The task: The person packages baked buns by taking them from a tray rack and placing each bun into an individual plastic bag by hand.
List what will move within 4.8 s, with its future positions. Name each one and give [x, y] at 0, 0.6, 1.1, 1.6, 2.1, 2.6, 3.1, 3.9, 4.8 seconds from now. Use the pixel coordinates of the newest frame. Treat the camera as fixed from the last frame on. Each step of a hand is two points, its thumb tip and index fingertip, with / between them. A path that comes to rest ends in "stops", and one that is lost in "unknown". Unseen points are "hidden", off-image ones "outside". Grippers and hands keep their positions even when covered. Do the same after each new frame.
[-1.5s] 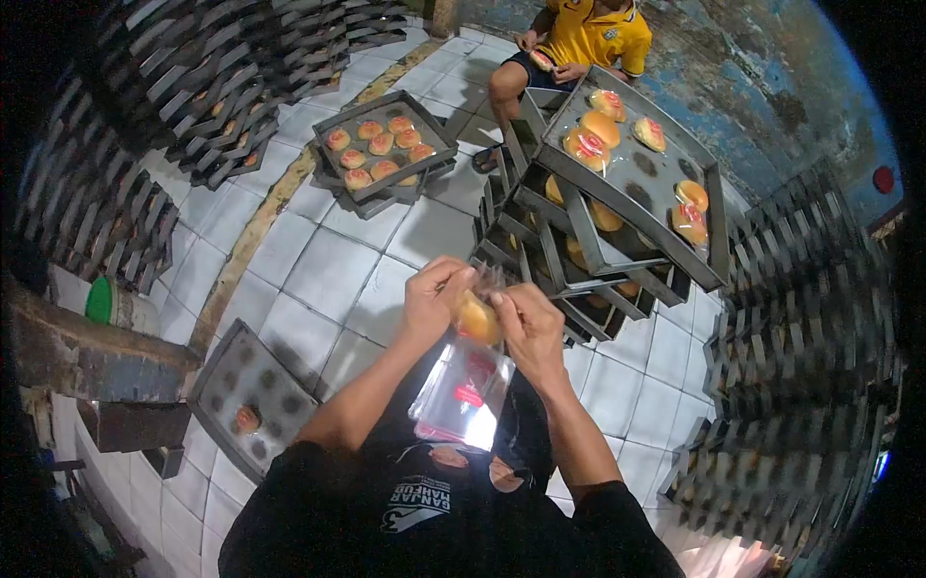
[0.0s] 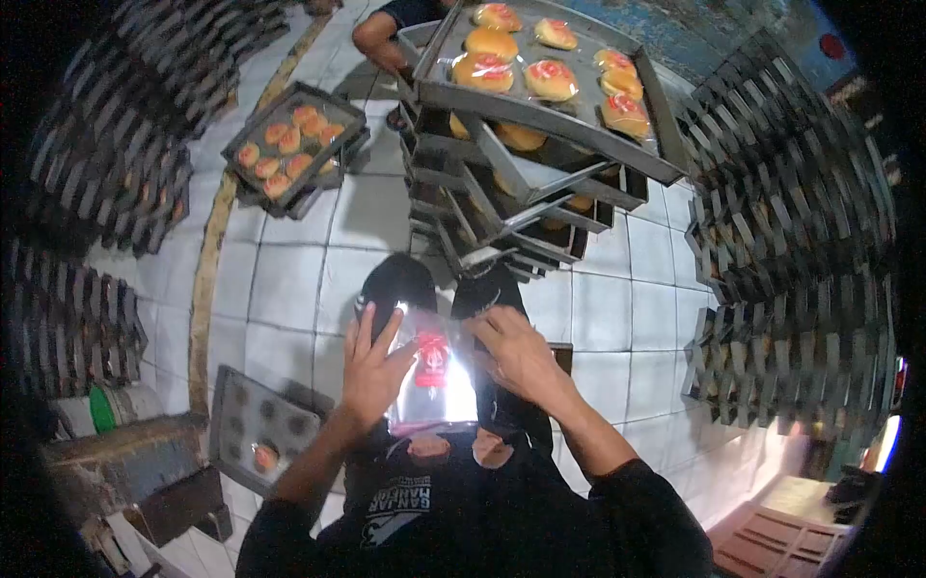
round golden bun: [621, 84] [622, 84] [602, 41] [441, 256] [374, 252] [360, 247] [406, 294] [454, 226] [626, 84]
clear plastic bag with red label: [431, 358] [406, 288] [385, 257] [411, 219] [389, 236] [370, 239] [415, 280] [457, 224] [626, 83]
left hand: [409, 364]/[416, 345] [392, 303]/[403, 307] [375, 268]/[393, 267] [389, 224]/[416, 224] [356, 246]/[380, 223] [312, 244]/[351, 230] [359, 269]/[376, 264] [377, 268]/[387, 252] [374, 297]/[387, 304]
right hand: [473, 359]/[467, 326] [631, 61]/[652, 78] [593, 48]/[606, 37] [453, 279]/[447, 256] [400, 290]/[384, 255] [404, 330]/[410, 327] [417, 260]/[422, 267] [500, 254]/[498, 255] [539, 320]/[543, 299]

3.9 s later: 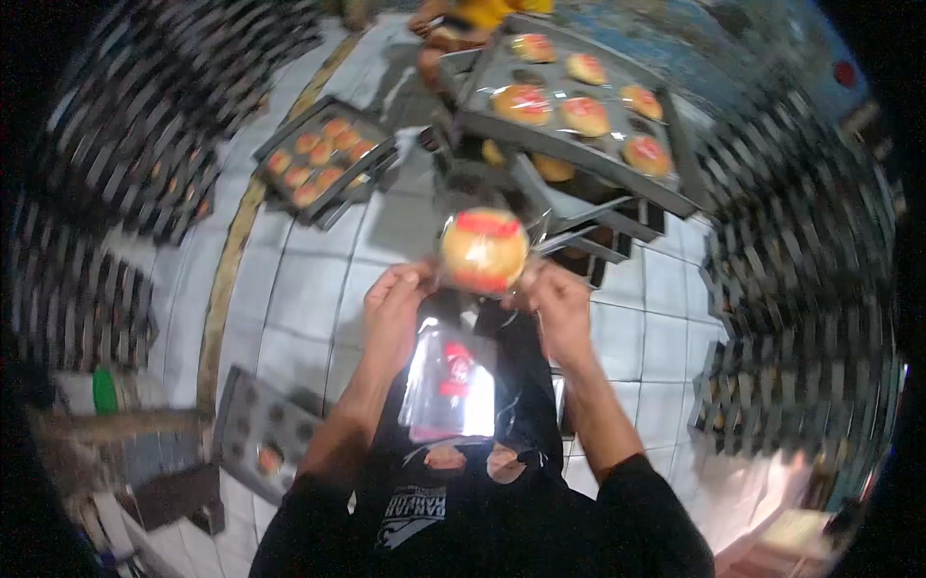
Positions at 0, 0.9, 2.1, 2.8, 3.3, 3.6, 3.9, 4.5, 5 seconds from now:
round golden bun: [483, 249] [649, 121] [649, 121] hidden hidden hidden hidden hidden hidden
round golden bun: hidden hidden hidden [553, 162] [489, 291] [438, 287] [419, 275] [425, 264] [410, 254]
clear plastic bag with red label: [485, 247] [649, 120] [649, 120] hidden hidden hidden hidden hidden hidden
clear plastic bag with red label: hidden [424, 274] [421, 286] [425, 285] [443, 227] [432, 249] [421, 259] [424, 261] [410, 254]
left hand: [415, 281]/[424, 267] [410, 307]/[421, 315] [424, 310]/[436, 314] [405, 308]/[418, 307] [434, 237]/[446, 240] [431, 264]/[456, 258] [421, 269]/[431, 248] [372, 266]/[427, 247] [362, 250]/[411, 235]
right hand: [530, 275]/[528, 277] [558, 343]/[562, 323] [660, 238]/[689, 215] [535, 158]/[558, 135] [491, 323]/[499, 297] [455, 328]/[455, 287] [450, 311]/[442, 268] [438, 318]/[428, 298] [435, 359]/[450, 360]

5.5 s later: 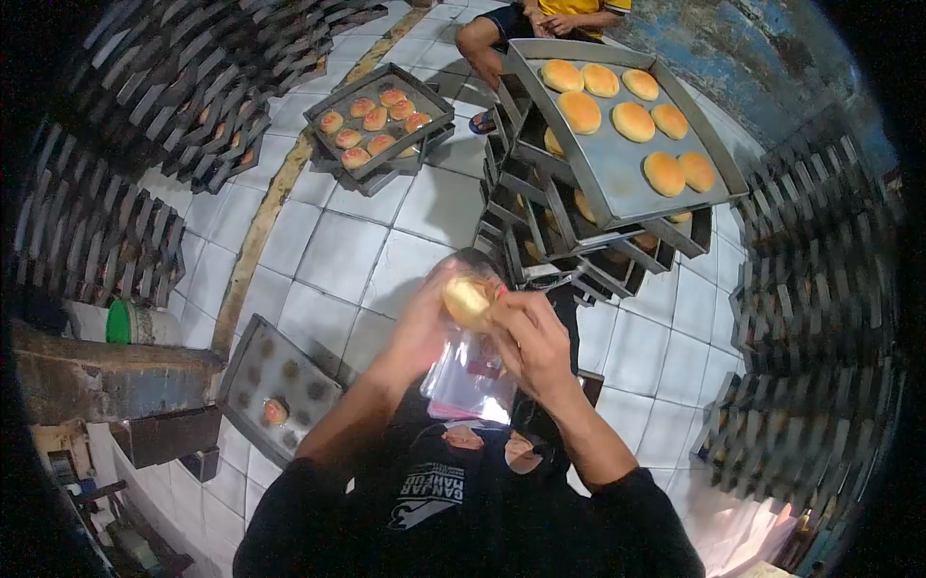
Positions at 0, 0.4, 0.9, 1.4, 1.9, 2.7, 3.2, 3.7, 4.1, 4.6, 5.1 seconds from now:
round golden bun: [467, 299] [479, 306] [493, 284] [618, 172] stops
round golden bun: [579, 113] [579, 113] [579, 113] [579, 113] [579, 113] [543, 232] [463, 277] [463, 231] [424, 246] [472, 307] [472, 275]
clear plastic bag with red label: [469, 296] [480, 289] [493, 282] [618, 172] stops
clear plastic bag with red label: hidden hidden hidden [479, 355] [467, 277] [446, 224] [456, 255] [464, 230] [427, 245] [474, 296] [474, 268]
left hand: [445, 259]/[481, 267] [455, 241]/[461, 249] [447, 282]/[458, 281] [468, 354]/[488, 333] [459, 287]/[467, 297] [443, 219]/[461, 220] [461, 244]/[488, 244] [443, 227]/[479, 222] [386, 232]/[431, 223] [451, 249]/[459, 249] [434, 232]/[440, 240]
right hand: [494, 317]/[505, 299] [509, 258]/[510, 268] [525, 306]/[517, 316] [545, 349]/[555, 316] [636, 142]/[631, 136] [549, 249]/[566, 205] [477, 321]/[479, 277] [479, 282]/[469, 254] [479, 356]/[490, 346] [495, 255]/[498, 262] [513, 227]/[520, 257]

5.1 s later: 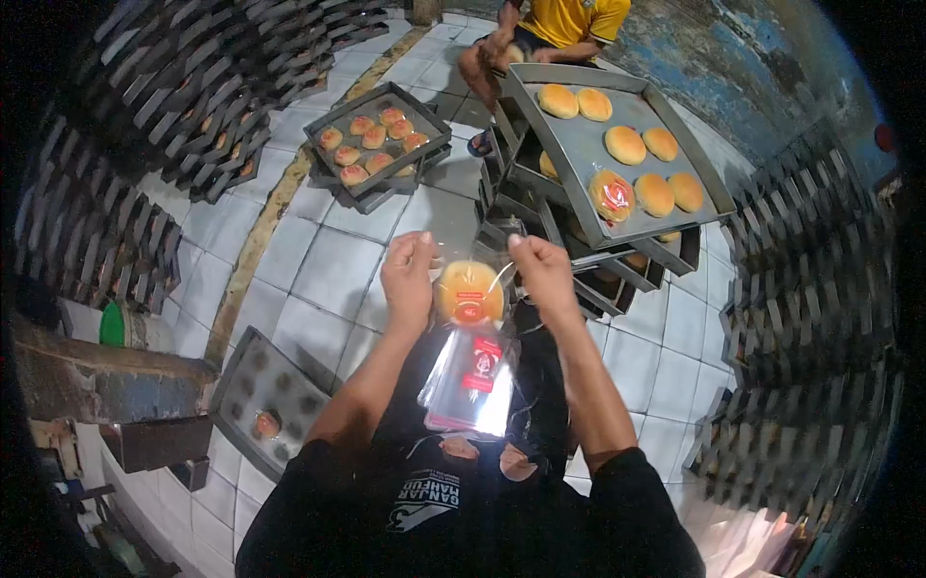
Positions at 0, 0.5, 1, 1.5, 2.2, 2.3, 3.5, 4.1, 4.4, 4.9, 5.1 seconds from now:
round golden bun: [469, 293] [561, 201] [576, 133] stops
round golden bun: [654, 194] [654, 194] [654, 194] [654, 194] [666, 182] [654, 204] [478, 260] [417, 274] [472, 305] [471, 294] [470, 297]
clear plastic bag with red label: [470, 286] [560, 201] [576, 133] stops
clear plastic bag with red label: hidden hidden [472, 370] [495, 337] [472, 257] [472, 243] [479, 260] [417, 275] [473, 303] [471, 278] [470, 295]
left hand: [435, 250]/[440, 258] [483, 239]/[491, 222] [461, 361]/[469, 347] [470, 347]/[478, 352] [461, 264]/[476, 268] [460, 244]/[474, 248] [435, 243]/[482, 243] [398, 264]/[437, 259] [443, 277]/[459, 276] [424, 254]/[437, 272] [418, 262]/[426, 273]
right hand: [511, 247]/[517, 276] [579, 251]/[585, 242] [528, 379]/[529, 348] [573, 343]/[574, 318] [655, 194]/[667, 180] [631, 219]/[644, 197] [462, 349]/[470, 342] [482, 357]/[495, 332] [498, 293]/[500, 285] [517, 255]/[517, 281] [514, 264]/[514, 292]

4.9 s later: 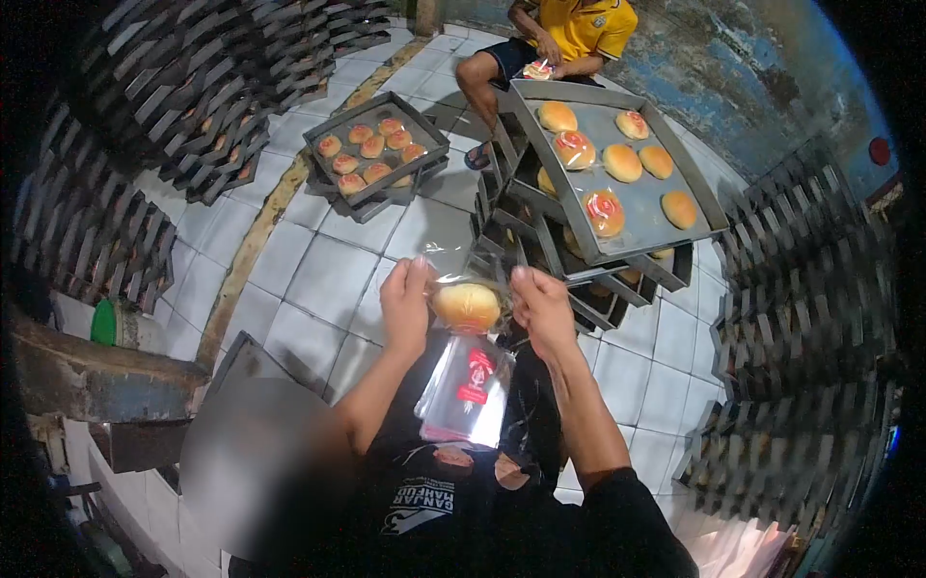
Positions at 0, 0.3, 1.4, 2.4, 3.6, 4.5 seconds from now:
round golden bun: [467, 306] [466, 309] [644, 203] stops
round golden bun: [557, 117] [557, 117] [557, 117] [569, 116] [457, 253] [448, 319]
clear plastic bag with red label: [467, 290] [466, 307] [644, 203] stops
clear plastic bag with red label: hidden hidden [503, 356] [434, 244] [457, 251] [449, 319]
left hand: [425, 266]/[437, 284] [419, 273]/[426, 284] [474, 366]/[481, 362] [418, 261]/[431, 264] [420, 246]/[464, 238] [414, 281]/[447, 284]
right hand: [516, 269]/[515, 294] [512, 277]/[512, 305] [582, 318]/[579, 292] [558, 128]/[576, 116] [469, 316]/[462, 300] [475, 326]/[482, 313]

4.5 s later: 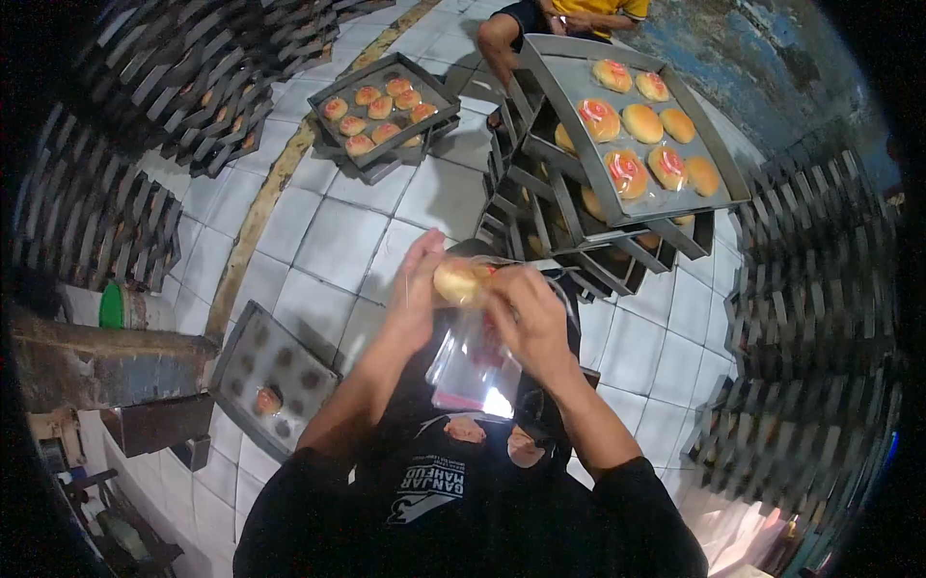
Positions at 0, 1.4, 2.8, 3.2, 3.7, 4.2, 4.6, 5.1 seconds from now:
round golden bun: [462, 280] [575, 62] stops
round golden bun: [702, 175] [702, 175] [680, 161] [518, 260] [461, 220] [458, 222] [469, 276] [476, 258]
clear plastic bag with red label: [463, 280] [575, 61] stops
clear plastic bag with red label: hidden [484, 335] [468, 188] [504, 217] [463, 215] [458, 220] [469, 273] [477, 256]
left hand: [426, 240]/[461, 243] [469, 339]/[481, 325] [460, 206]/[472, 212] [493, 227]/[516, 225] [451, 225]/[473, 210] [414, 201]/[459, 196] [436, 236]/[467, 239] [434, 253]/[437, 264]
right hand: [492, 288]/[499, 273] [512, 334]/[512, 300] [668, 173]/[673, 159] [516, 285]/[530, 255] [476, 266]/[467, 232] [466, 373]/[482, 369] [505, 267]/[504, 259] [521, 257]/[521, 283]

